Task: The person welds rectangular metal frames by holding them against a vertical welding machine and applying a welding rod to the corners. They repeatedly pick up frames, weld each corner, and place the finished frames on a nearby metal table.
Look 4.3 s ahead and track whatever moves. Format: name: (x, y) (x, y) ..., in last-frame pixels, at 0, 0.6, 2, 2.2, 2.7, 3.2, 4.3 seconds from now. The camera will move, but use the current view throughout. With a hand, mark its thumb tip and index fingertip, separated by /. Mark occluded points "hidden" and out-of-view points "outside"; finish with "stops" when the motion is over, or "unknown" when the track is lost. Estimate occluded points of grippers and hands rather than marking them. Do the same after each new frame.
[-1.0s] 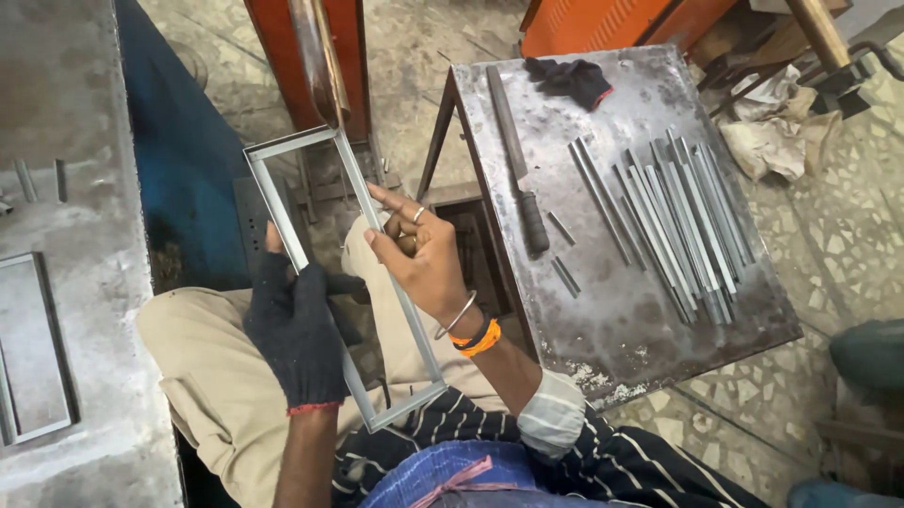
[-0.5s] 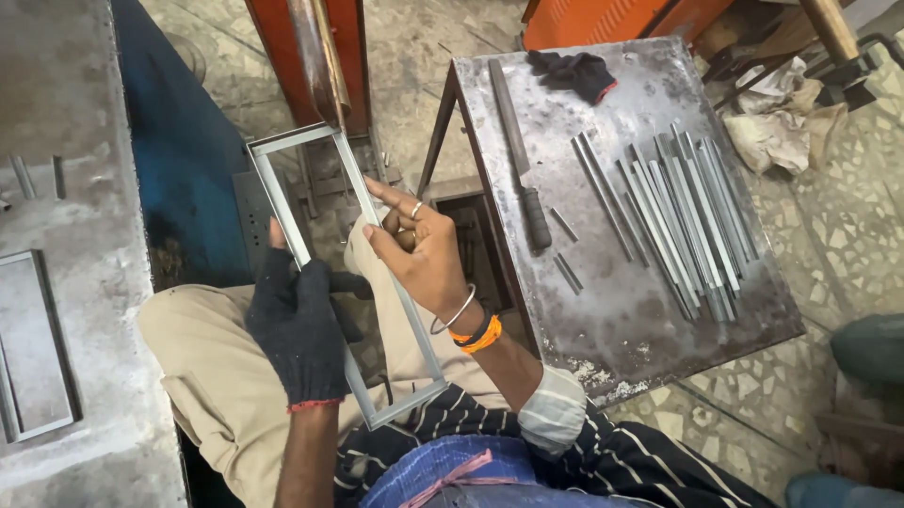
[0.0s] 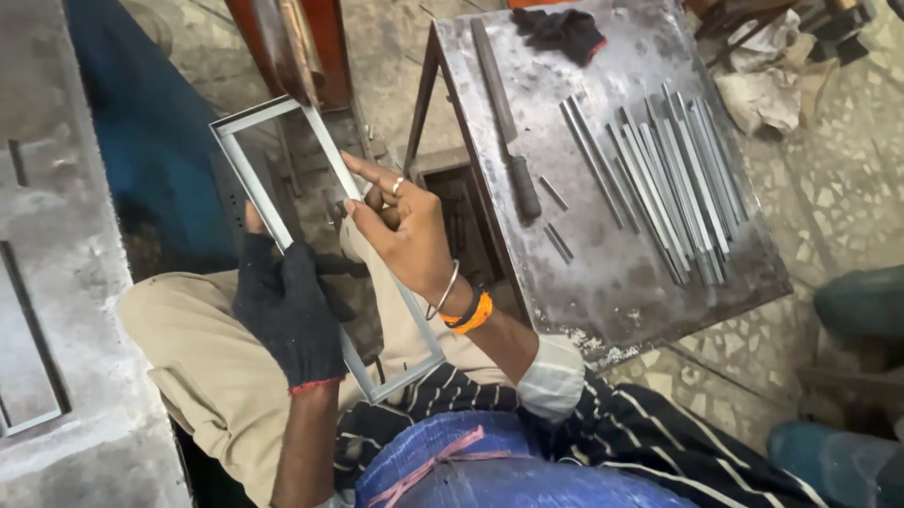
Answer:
rectangular metal frame: (332, 244) (444, 104) (453, 147) (446, 176) (344, 274) (198, 265) (190, 241)
left hand: (300, 249)/(252, 203) (357, 202)/(337, 186) (323, 160)/(285, 128) (258, 190)/(285, 165) (365, 224)/(374, 220) (218, 179)/(259, 186) (219, 182)/(256, 204)
right hand: (349, 209)/(345, 156) (373, 110)/(358, 81) (370, 145)/(351, 111) (375, 137)/(352, 121) (268, 238)/(247, 224) (350, 194)/(353, 141) (325, 142)/(330, 116)

